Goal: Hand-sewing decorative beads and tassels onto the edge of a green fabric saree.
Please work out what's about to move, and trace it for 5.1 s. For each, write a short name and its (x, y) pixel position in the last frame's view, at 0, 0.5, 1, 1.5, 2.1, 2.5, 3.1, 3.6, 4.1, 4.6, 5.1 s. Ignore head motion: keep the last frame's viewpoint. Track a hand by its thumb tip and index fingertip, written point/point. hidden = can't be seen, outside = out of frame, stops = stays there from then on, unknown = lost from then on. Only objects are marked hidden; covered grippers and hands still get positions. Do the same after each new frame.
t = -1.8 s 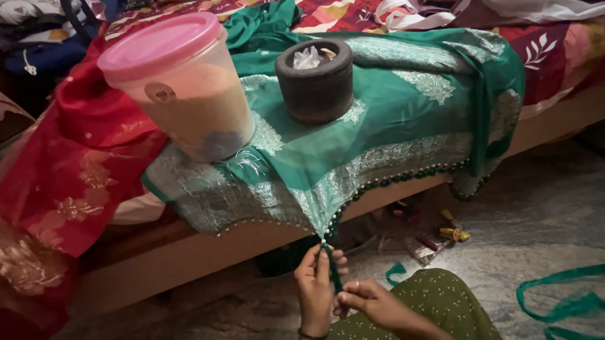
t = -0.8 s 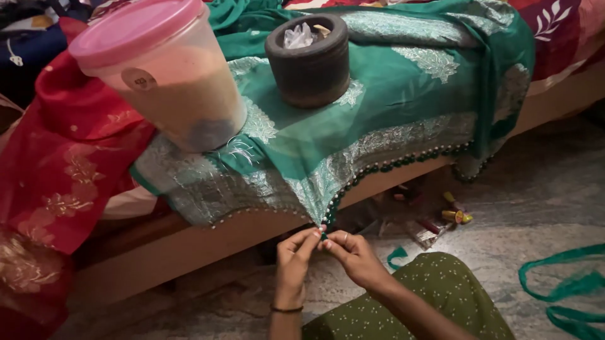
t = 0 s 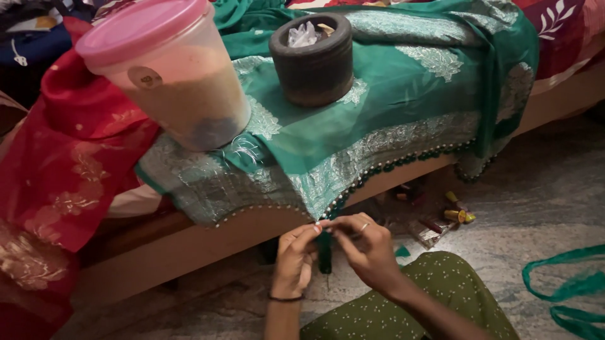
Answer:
green thread tassel: (324, 250) (326, 252) (329, 250) (334, 239) (340, 248) (337, 236) (332, 237) (329, 234) (325, 238) (325, 239) (320, 252)
grey comb: hidden hidden hidden hidden hidden outside outside outside (381, 243) outside outside
left hand: (314, 230)/(325, 225) (316, 228)/(327, 220) (320, 229)/(331, 223) (328, 241)/(322, 231) (331, 229)/(340, 224) (328, 229)/(337, 224) (320, 221)/(331, 217) (317, 219)/(328, 218) (314, 222)/(325, 220) (318, 223)/(326, 218) (319, 234)/(326, 228)
right hand: (338, 232)/(332, 223) (329, 233)/(329, 222) (336, 234)/(335, 226) (332, 226)/(326, 234) (339, 237)/(332, 244) (384, 323)/(386, 317) (376, 254)/(358, 231) (368, 225)/(346, 226) (365, 231)/(356, 221) (353, 228)/(345, 229) (375, 287)/(367, 283)

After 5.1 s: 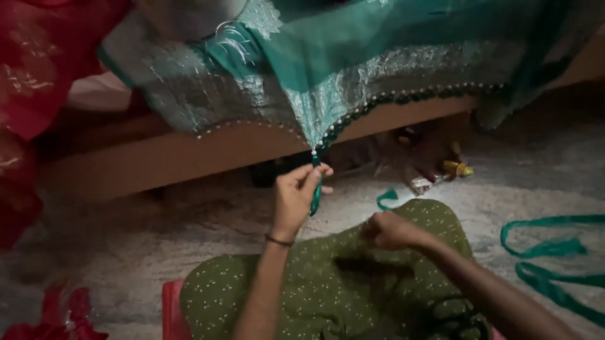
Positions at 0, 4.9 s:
left hand: (318, 168)/(327, 164) (311, 170)/(314, 170)

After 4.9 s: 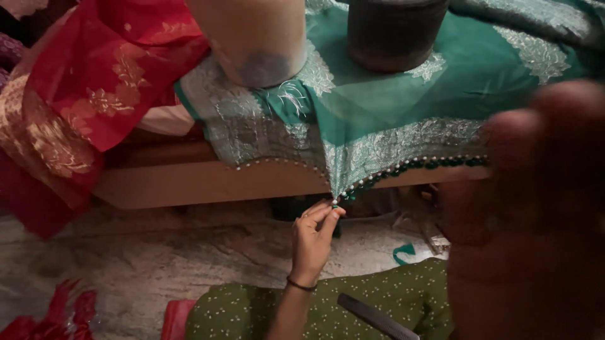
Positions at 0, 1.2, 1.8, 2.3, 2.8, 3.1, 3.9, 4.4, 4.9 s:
green thread tassel: (337, 219) (337, 202) (337, 203) (338, 204) (342, 196) (341, 201) (337, 203) (343, 216) (345, 206)
silver thread strand: (288, 96) (308, 113) (282, 102) (323, 153) (376, 219) (416, 269) (366, 225) (347, 209) (358, 192)
left hand: (336, 210)/(339, 210) (338, 208)/(340, 206) (336, 205)/(337, 204) (338, 205)/(340, 205) (341, 196)/(342, 195) (341, 199)/(342, 199) (339, 207)/(340, 208) (343, 206)/(348, 205) (347, 210)/(347, 208)

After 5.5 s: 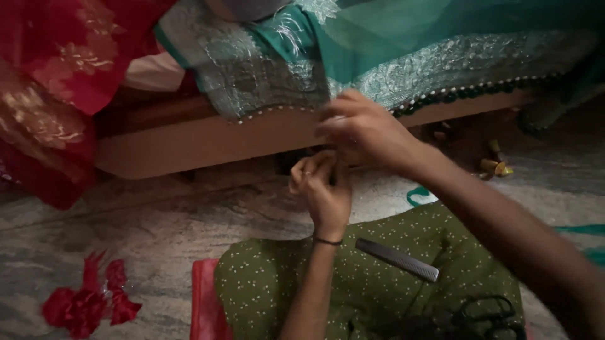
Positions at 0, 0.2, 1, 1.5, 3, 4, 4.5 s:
silver thread strand: (351, 152) (346, 157) (346, 158) (347, 159) (366, 154) (359, 153) (361, 170)
left hand: (343, 164)/(338, 161) (342, 164)/(345, 164) (339, 165)/(338, 158) (345, 165)/(348, 163) (356, 164)/(352, 164) (354, 155)/(347, 160) (355, 166)/(348, 168)
right hand: (331, 146)/(326, 137) (358, 157)/(353, 148) (327, 153)/(332, 146) (358, 164)/(353, 156) (378, 163)/(371, 153) (471, 285)/(466, 276) (368, 168)/(369, 165)

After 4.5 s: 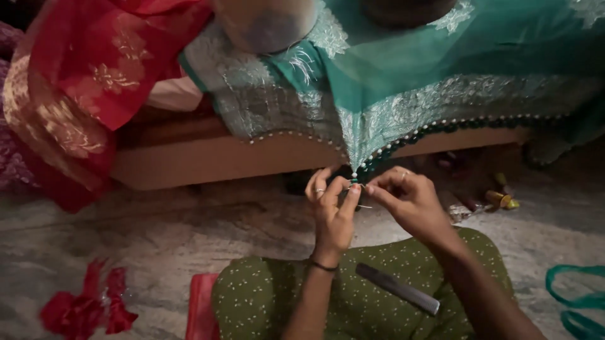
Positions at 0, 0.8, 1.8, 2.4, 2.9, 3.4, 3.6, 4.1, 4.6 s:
silver thread strand: (362, 193) (367, 188) (357, 180) (355, 183) (357, 182) (359, 183) (358, 182) (362, 182) (356, 170)
left hand: (356, 189)/(350, 190) (361, 200)/(359, 188) (342, 180)/(345, 183) (344, 181)/(342, 177) (352, 185)/(348, 183) (351, 184)/(351, 183) (346, 179)/(346, 178) (356, 181)/(360, 182) (350, 175)/(350, 173)
right hand: (369, 191)/(370, 189) (365, 176)/(362, 176) (370, 183)/(368, 179) (366, 183)/(365, 177) (363, 184)/(365, 176) (364, 189)/(364, 182) (370, 189)/(369, 187) (366, 192)/(364, 190) (365, 173)/(366, 165)

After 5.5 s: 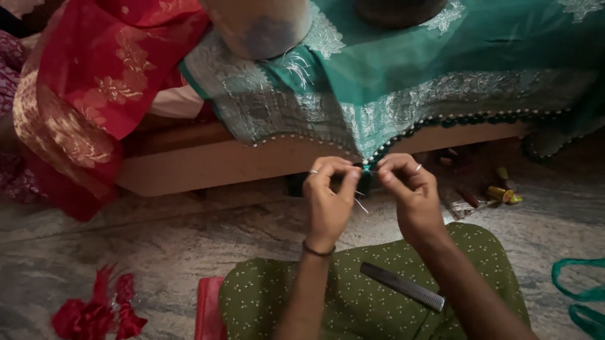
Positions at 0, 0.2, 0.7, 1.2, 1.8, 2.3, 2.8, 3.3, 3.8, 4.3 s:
black-handled scissors: hidden hidden hidden hidden hidden hidden outside (467, 309) (433, 246) (430, 240)
silver thread strand: (365, 173) (366, 167) (384, 156) (371, 163) (363, 176) (355, 174) stops
left hand: (359, 170)/(357, 170) (351, 165)/(348, 170) (377, 152)/(386, 167) (357, 164)/(370, 168) (363, 183)/(363, 185) (354, 183)/(354, 187) (358, 183)/(354, 185) (347, 181)/(349, 182) stops
right hand: (379, 175)/(380, 176) (390, 167)/(390, 164) (390, 154)/(390, 154) (388, 166)/(388, 165) (400, 259)/(403, 257) unknown

